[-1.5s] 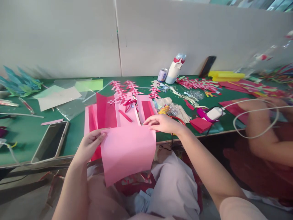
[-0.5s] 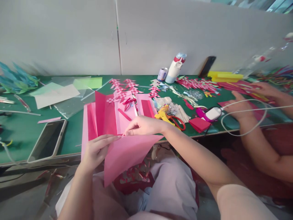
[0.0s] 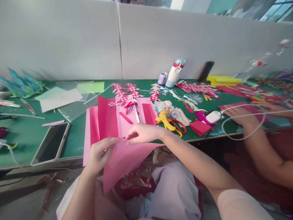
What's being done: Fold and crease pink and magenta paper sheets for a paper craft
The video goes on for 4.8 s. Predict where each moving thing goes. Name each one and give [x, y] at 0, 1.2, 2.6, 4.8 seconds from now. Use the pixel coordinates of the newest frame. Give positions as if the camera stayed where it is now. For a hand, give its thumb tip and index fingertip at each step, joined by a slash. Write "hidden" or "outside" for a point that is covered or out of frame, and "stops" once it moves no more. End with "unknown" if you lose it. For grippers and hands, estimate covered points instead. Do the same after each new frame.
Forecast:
light pink paper sheet: [125, 159] [134, 161] [137, 164] [138, 138]
bright green paper sheet: [91, 87] [91, 87] [91, 87] [96, 68]
pale mint paper piece: hidden [157, 107] [154, 101] [156, 101]
left hand: [111, 144]/[120, 139] [124, 139]/[125, 137] [126, 138]/[126, 137] [91, 69]/[90, 69]
right hand: [127, 146]/[125, 144] [161, 108]/[160, 109] [160, 104]/[159, 105] [147, 125]/[148, 128]

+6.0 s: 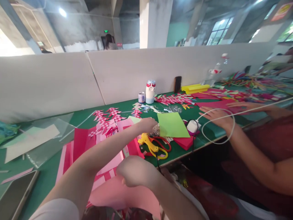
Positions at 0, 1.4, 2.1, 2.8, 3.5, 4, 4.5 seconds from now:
light pink paper sheet: [124, 196] [109, 187] [109, 187] [103, 190] [97, 194] [98, 193] [101, 191]
bright green paper sheet: [173, 125] [185, 121] stops
left hand: [157, 130]/[157, 125] [84, 170]/[92, 166] [77, 169]/[88, 167] [87, 179]/[90, 171] [86, 178]/[90, 173] [86, 176]/[90, 174] [93, 178]/[92, 176]
right hand: [127, 178]/[128, 179] [114, 158]/[109, 162] [119, 157]/[105, 160] [100, 170]/[98, 173] [99, 176]/[103, 180] [100, 176]/[103, 180] [97, 177]/[99, 179]

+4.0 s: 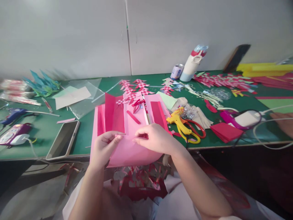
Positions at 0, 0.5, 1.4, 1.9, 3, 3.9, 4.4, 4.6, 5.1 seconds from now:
light pink paper sheet: [132, 152] [134, 151] [136, 155] [137, 156] [139, 160] [134, 156] [132, 153] stops
left hand: [121, 135]/[123, 135] [127, 139]/[125, 137] [121, 130]/[125, 137] [128, 135]/[127, 137] [132, 140]/[132, 140] [121, 136]/[120, 137] [117, 135]/[116, 136] [115, 135]/[114, 135] [110, 135]/[108, 134]
right hand: [135, 139]/[137, 144] [132, 139]/[132, 141] [132, 134]/[133, 136] [131, 136]/[133, 138] [133, 139]/[135, 142] [141, 139]/[142, 141] [147, 138]/[148, 141] [150, 138]/[150, 139] [155, 134]/[155, 136]

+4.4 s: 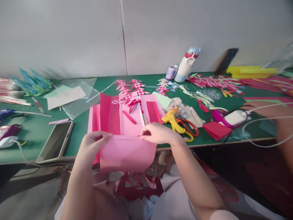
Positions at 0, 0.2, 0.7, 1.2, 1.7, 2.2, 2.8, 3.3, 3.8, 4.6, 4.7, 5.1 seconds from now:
light pink paper sheet: [128, 153] [127, 153] [126, 154] [126, 152] [129, 150] [125, 161] [124, 159] [121, 159] [122, 156] [125, 155] stops
left hand: [112, 135]/[111, 136] [110, 135]/[109, 136] [106, 135]/[104, 135] [104, 135]/[102, 134] [108, 134]/[107, 134] [116, 146]/[119, 136] [116, 149]/[114, 138] [113, 145]/[113, 135] [114, 144]/[114, 134] [112, 144]/[110, 134] [111, 142]/[109, 134] [108, 137]/[107, 136]
right hand: [143, 138]/[143, 140] [146, 137]/[146, 139] [151, 134]/[150, 136] [150, 129]/[150, 130] [151, 120]/[148, 122] [123, 150]/[123, 133] [121, 145]/[120, 134] [117, 145]/[118, 133] [127, 142]/[128, 130] [138, 138]/[143, 128] [138, 137]/[143, 128] [142, 135]/[141, 126]

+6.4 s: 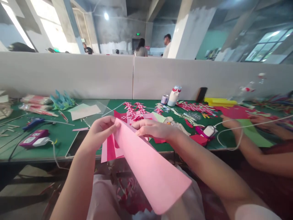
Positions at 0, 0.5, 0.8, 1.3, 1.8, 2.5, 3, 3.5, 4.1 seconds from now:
light pink paper sheet: [151, 168] [134, 142] [141, 149] [141, 153] [141, 150] [138, 148] [139, 149] [141, 150] [140, 154]
left hand: [119, 124]/[119, 127] [121, 126]/[118, 127] [134, 137]/[132, 138] [136, 140]/[133, 145] [135, 141]/[132, 147] [124, 140]/[122, 145] [124, 136]/[124, 140] [129, 135]/[128, 137] [127, 135]/[128, 138]
right hand: [135, 134]/[135, 138] [146, 127]/[146, 130] [146, 135]/[148, 138] [139, 139]/[139, 142] [143, 141]/[145, 145] [153, 136]/[153, 139] [154, 132]/[153, 134] [143, 135]/[143, 135] [144, 135]/[141, 136]

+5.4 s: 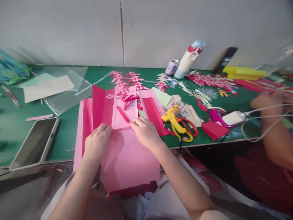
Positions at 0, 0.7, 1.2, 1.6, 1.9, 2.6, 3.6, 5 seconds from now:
light pink paper sheet: [130, 159] [130, 154] [130, 154] [129, 154] [129, 154] [129, 154] stops
left hand: [108, 132]/[109, 136] [113, 144]/[115, 131] [112, 147]/[115, 135] [111, 148]/[111, 136] [110, 150]/[111, 137] [110, 150]/[112, 133] [111, 150]/[114, 133] [113, 146]/[114, 134]
right hand: [135, 127]/[131, 128] [129, 130]/[129, 133] [127, 132]/[125, 132] [122, 133]/[120, 132] stops

